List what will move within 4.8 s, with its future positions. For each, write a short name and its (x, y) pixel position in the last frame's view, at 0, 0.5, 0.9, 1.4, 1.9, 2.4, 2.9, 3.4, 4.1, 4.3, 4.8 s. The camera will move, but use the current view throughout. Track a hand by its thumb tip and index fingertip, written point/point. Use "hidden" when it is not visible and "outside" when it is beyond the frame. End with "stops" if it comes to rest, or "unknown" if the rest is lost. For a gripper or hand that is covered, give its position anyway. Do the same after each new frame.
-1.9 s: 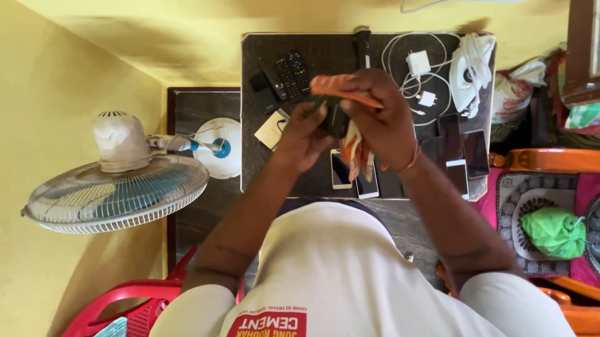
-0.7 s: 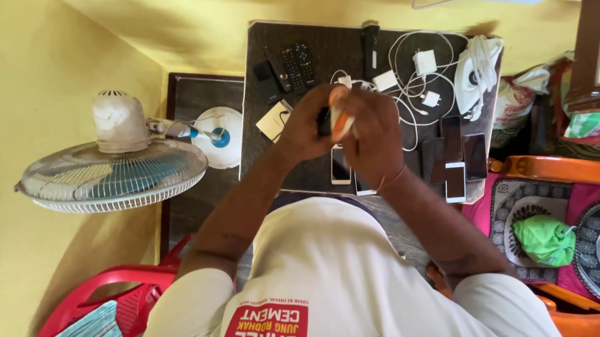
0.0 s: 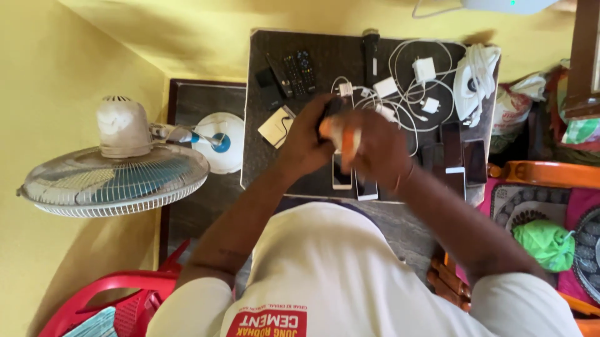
black power bank: (332, 110) (323, 131) (319, 138) (317, 116) (318, 118) (319, 129) (319, 137) (348, 127) (318, 135) (336, 140) (337, 132)
orange and white striped cloth: (343, 139) (345, 103) (332, 122) (330, 122) (330, 138) (320, 141) (359, 99) (362, 145) (387, 119) (376, 140) (368, 129)
left hand: (339, 139)/(339, 97) (316, 91)/(337, 87) (312, 91)/(329, 87) (298, 101)/(329, 66) (292, 96)/(336, 77) (296, 100)/(348, 91) (317, 99)/(333, 101) (346, 138)/(346, 103) (317, 140)/(332, 115) (331, 150)/(341, 128) (337, 139)/(343, 120)
right hand: (345, 137)/(340, 115) (339, 113)/(345, 91) (332, 137)/(327, 114) (333, 123)/(335, 99) (327, 138)/(321, 118) (329, 137)/(320, 113) (343, 115)/(346, 93) (353, 108)/(339, 109) (400, 95)/(393, 80) (389, 116)/(390, 76) (384, 123)/(378, 116)

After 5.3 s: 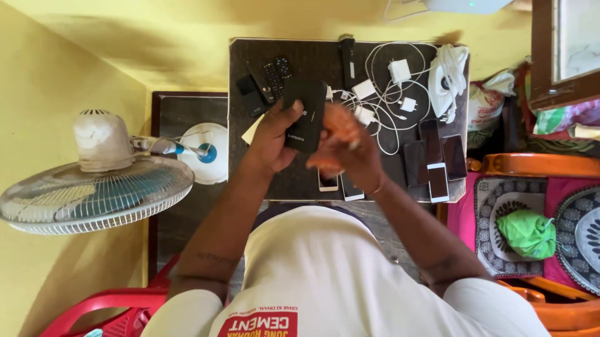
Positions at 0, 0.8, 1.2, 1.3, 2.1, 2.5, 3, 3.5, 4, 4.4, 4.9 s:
black power bank: (304, 114) (305, 127) (300, 140) (297, 101) (296, 117) (296, 124) (297, 123) (292, 106) (291, 123) (286, 120) (282, 127)
orange and white striped cloth: (337, 131) (310, 89) (311, 90) (301, 125) (306, 118) (315, 110) (323, 112) (298, 149) (305, 132) (300, 147) (330, 145)
left hand: (298, 107)/(311, 99) (275, 104)/(308, 88) (277, 98)/(312, 80) (267, 94)/(304, 77) (277, 93)/(301, 73) (291, 121)/(307, 80) (297, 123)/(316, 91) (263, 89)/(301, 75) (273, 105)/(293, 86) (261, 110)/(290, 80) (266, 113)/(272, 82)
right hand: (336, 146)/(340, 109) (313, 127)/(301, 101) (306, 125)/(301, 107) (301, 141)/(295, 124) (301, 130)/(302, 107) (316, 115)/(315, 96) (309, 121)/(308, 113) (302, 150)/(296, 135) (304, 137)/(305, 105) (296, 151)/(284, 135) (324, 134)/(315, 120)

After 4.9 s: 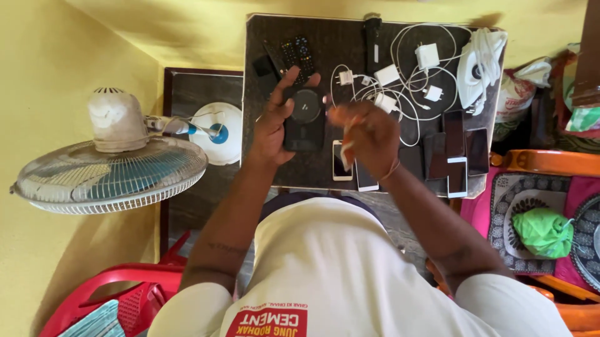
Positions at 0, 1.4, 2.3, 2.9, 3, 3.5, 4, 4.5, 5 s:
black power bank: (305, 119) (298, 145) (312, 141) (314, 101) (324, 96) (350, 66) (344, 69) (363, 101) (362, 106)
orange and white striped cloth: (349, 136) hidden (307, 159) stops
small cream cardboard box: (273, 117) (273, 117) (281, 107) (274, 86) (282, 90) (308, 91) (317, 103) (319, 101) (324, 105)
short black cable: (282, 116) (282, 116) (280, 113) (261, 108) (265, 112) (289, 113) (299, 118) (300, 118) (306, 120)
left hand: (290, 104)/(297, 70) (293, 139)/(290, 121) (284, 126)/(276, 123) (279, 112)/(263, 85) (284, 110)/(274, 93) (317, 116)/(291, 84) (324, 122)/(298, 75) (322, 125)/(304, 83) (326, 127)/(308, 82)
right hand: (348, 127)/(340, 112) (300, 128)/(292, 128) (308, 137)/(305, 136) (310, 90)/(301, 93) (319, 84)/(305, 86) (355, 51)/(339, 47) (346, 57)/(350, 41) (377, 76)/(363, 64) (361, 92)/(354, 76)

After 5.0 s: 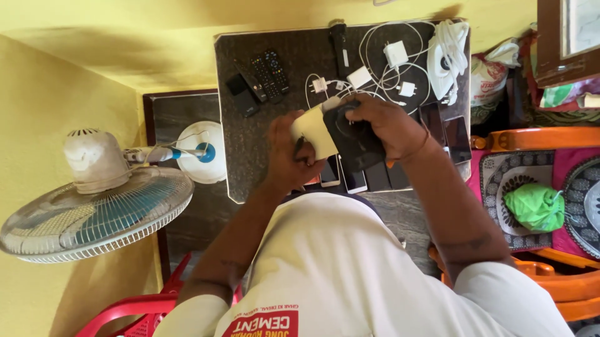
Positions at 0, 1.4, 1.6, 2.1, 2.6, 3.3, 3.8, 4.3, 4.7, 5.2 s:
black power bank: (354, 136) (340, 121) (343, 124) (318, 122) hidden hidden hidden hidden hidden hidden
small cream cardboard box: (316, 131) (318, 146) (324, 147) (315, 135) (307, 115) (282, 142) (269, 147) (268, 151) (265, 155) (265, 155)
short black cable: (300, 148) (301, 162) (305, 164) (303, 158) (300, 130) (338, 130) (314, 140) (318, 136) (317, 130) (307, 131)
left hand: (321, 154)/(297, 116) (328, 165)/(300, 116) (329, 170)/(306, 117) (341, 159)/(301, 108) (333, 127)/(282, 97) (297, 150)/(253, 116) (284, 156)/(250, 132) (281, 159)/(250, 136) (279, 133)/(277, 114) (303, 140)/(303, 127)
right hand: (352, 123)/(343, 108) (353, 119)/(370, 103) (347, 123)/(362, 108) (327, 139)/(325, 119) (332, 146)/(300, 154) (335, 134)/(331, 134) (317, 140)/(310, 140) (320, 135)/(314, 133) (320, 130)/(315, 129) (313, 133)/(311, 123)

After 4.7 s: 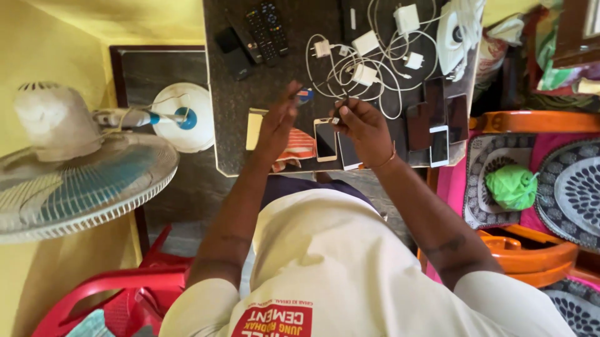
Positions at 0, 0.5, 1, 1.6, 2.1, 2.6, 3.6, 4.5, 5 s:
small cream cardboard box: (257, 129) (257, 129) (257, 129) (257, 129) (257, 129) (257, 129) (270, 121) (299, 119) (317, 117)
short black cable: (339, 110) (330, 111) (338, 103) (335, 103) (343, 98) (333, 100) (345, 151) hidden hidden
left hand: (292, 110)/(290, 88) (327, 121)/(327, 106) (344, 127)/(344, 102) (333, 113)/(333, 94) (345, 101)/(348, 90) (328, 102)/(331, 94) (289, 133)/(271, 98) (300, 147)/(307, 104) (315, 142)/(329, 104)
right hand: (344, 110)/(338, 108) (336, 114)/(333, 101) (341, 108)/(336, 96) (346, 104)/(343, 94) (349, 100)/(348, 88) (343, 114)/(343, 89) (344, 154)/(340, 147) (327, 138)/(319, 129) (337, 131)/(335, 126)

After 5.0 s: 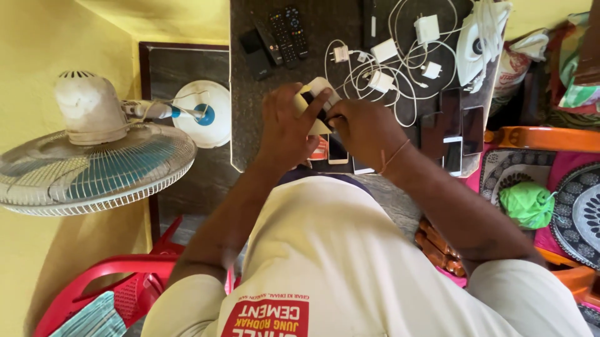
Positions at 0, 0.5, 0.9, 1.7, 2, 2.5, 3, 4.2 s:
small cream cardboard box: (317, 109) (335, 119) (348, 129) (367, 140) (374, 141) (365, 191) (389, 188) (396, 136)
short black cable: hidden hidden (350, 130) hidden hidden (374, 184) (383, 199) hidden
left hand: (314, 133)/(327, 94) (327, 144)/(340, 110) (340, 149)/(354, 111) (351, 155)/(365, 112) (354, 156)/(372, 111) (360, 212)/(372, 141) (382, 205)/(396, 166) (388, 160)/(362, 92)
right hand: (334, 121)/(333, 118) (350, 134)/(346, 133) (362, 142)/(358, 132) (388, 157)/(373, 145) (381, 157)/(372, 146) (383, 189)/(374, 177) (398, 209)/(387, 203) (389, 152)/(410, 112)

